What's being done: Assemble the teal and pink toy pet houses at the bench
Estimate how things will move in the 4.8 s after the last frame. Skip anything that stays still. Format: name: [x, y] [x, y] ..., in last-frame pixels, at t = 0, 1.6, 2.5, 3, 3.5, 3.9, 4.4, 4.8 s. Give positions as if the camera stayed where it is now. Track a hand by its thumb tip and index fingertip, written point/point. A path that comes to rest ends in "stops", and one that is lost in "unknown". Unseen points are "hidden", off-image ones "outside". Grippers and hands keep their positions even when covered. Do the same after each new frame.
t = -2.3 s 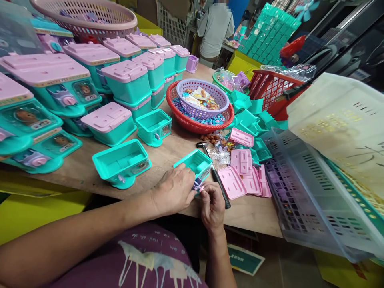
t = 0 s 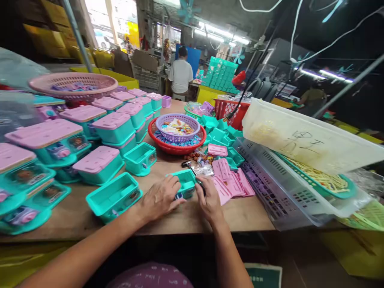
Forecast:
teal toy house body: [184, 183] [275, 175] stops
bunch of yellow plastic frames: hidden hidden [293, 87] [288, 95] [283, 102] [289, 84] [284, 82] [293, 85]
left hand: [183, 197]/[180, 189] [327, 175]/[327, 171] [295, 81]/[293, 88] [296, 94]/[288, 97] [289, 92]/[282, 96] [280, 83]/[283, 84] [275, 78]/[279, 78] [282, 77]/[283, 77]
right hand: [201, 185]/[200, 176] [351, 174]/[341, 174] [285, 123]/[282, 119] [290, 120]/[288, 119] [305, 100]/[303, 101] [286, 111]/[282, 108] [264, 121]/[262, 119] [305, 87]/[300, 91]

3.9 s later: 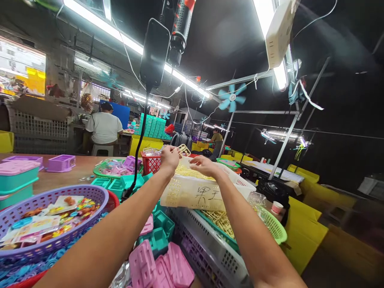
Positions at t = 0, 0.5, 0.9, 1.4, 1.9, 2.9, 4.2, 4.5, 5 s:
bunch of yellow plastic frames: [184, 150] [179, 150] [185, 152] [188, 155] [190, 163] [185, 158] outside outside outside
left hand: [178, 150]/[180, 150] [172, 148]/[174, 147] [175, 147]/[176, 147] [185, 148]/[182, 152] [186, 156]/[186, 158] [191, 154]/[188, 156] outside outside outside
right hand: [190, 170]/[188, 166] [177, 181]/[176, 180] [192, 154]/[192, 156] [197, 150]/[192, 152] [191, 155]/[188, 157] [195, 168]/[195, 170] outside outside outside

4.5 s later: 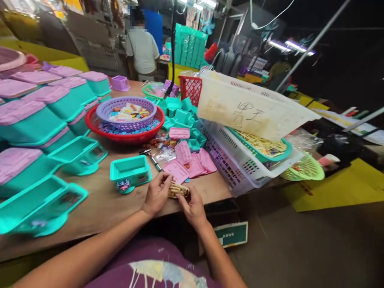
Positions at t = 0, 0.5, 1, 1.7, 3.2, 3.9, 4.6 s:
bunch of yellow plastic frames: [178, 190] [166, 193] [183, 180] [251, 165] [165, 190] [155, 180] [158, 187]
left hand: [172, 178]/[173, 180] [166, 180]/[165, 180] [185, 166]/[184, 161] [262, 149]/[251, 147] [163, 166]/[166, 173] [157, 166]/[163, 168] [161, 190]/[164, 184]
right hand: [179, 196]/[180, 189] [169, 201]/[170, 195] [195, 184]/[195, 172] [274, 145]/[274, 148] [170, 188]/[167, 181] [162, 186]/[159, 179] [173, 171]/[171, 171]

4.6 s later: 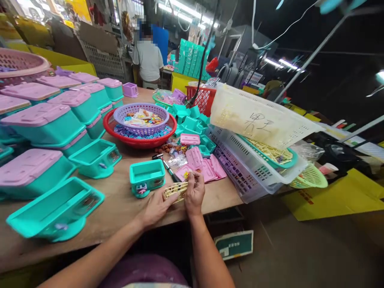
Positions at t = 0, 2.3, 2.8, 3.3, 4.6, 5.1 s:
bunch of yellow plastic frames: [176, 190] [92, 187] [83, 93] [86, 93] [124, 206] [94, 186]
right hand: [191, 175]/[188, 175] [144, 191]/[145, 180] [123, 121]/[127, 116] [136, 107]/[140, 113] [156, 204]/[151, 188] [150, 181]/[143, 174]

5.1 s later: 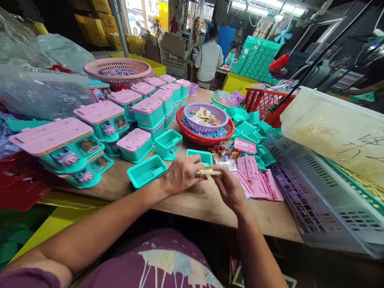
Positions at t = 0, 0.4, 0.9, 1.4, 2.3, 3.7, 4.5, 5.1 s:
teal toy house body: [200, 159] [200, 159] [202, 164] [204, 172] [205, 176] [201, 188] [205, 196] [175, 229]
pink house lid: [242, 185] [242, 185] [242, 185] [237, 191] [226, 188] [207, 180] [207, 180] [198, 223]
bunch of yellow plastic frames: [209, 172] [205, 154] [211, 169] [211, 169] [201, 172] hidden hidden hidden
left hand: [206, 178]/[202, 173] [198, 162]/[197, 156] [205, 164]/[205, 148] [205, 192]/[201, 161] [205, 194]/[206, 158] [212, 198]/[209, 166] [213, 195]/[214, 168] [174, 242]/[200, 189]
right hand: [214, 177]/[210, 168] [207, 160]/[203, 155] [213, 172]/[218, 157] [241, 186]/[243, 177] [227, 210]/[218, 174] [208, 195]/[206, 163] [214, 167]/[212, 160] [190, 242]/[187, 189]

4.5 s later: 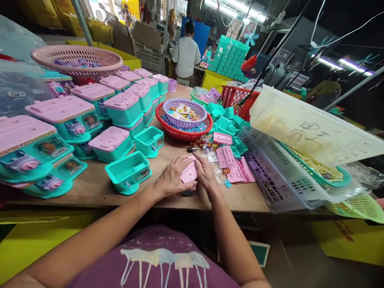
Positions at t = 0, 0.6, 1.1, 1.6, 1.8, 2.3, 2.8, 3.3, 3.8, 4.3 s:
teal toy house body: [188, 186] [162, 219] [132, 175] [104, 133] [100, 136] [100, 136] [103, 133] stops
pink house lid: [189, 171] [181, 209] [136, 160] [93, 114] [91, 122] [93, 122] stops
teal toy house body: [149, 141] [149, 141] [149, 141] [149, 141] [149, 141] [149, 141] [149, 139] [180, 159] [181, 165] [181, 165]
teal toy house body: [128, 172] [128, 172] [128, 172] [128, 172] [128, 172] [128, 172] [134, 172] [153, 154] [169, 140] [169, 140]
left hand: [195, 184]/[195, 159] [160, 226]/[182, 178] [94, 168]/[105, 169] [89, 162]/[62, 140] [88, 154]/[71, 135] [92, 155]/[72, 137] [141, 163]/[140, 157] [159, 156]/[158, 148] [201, 136]/[200, 137] [186, 112]/[184, 112]
right hand: [195, 159]/[193, 153] [177, 228]/[170, 180] unknown

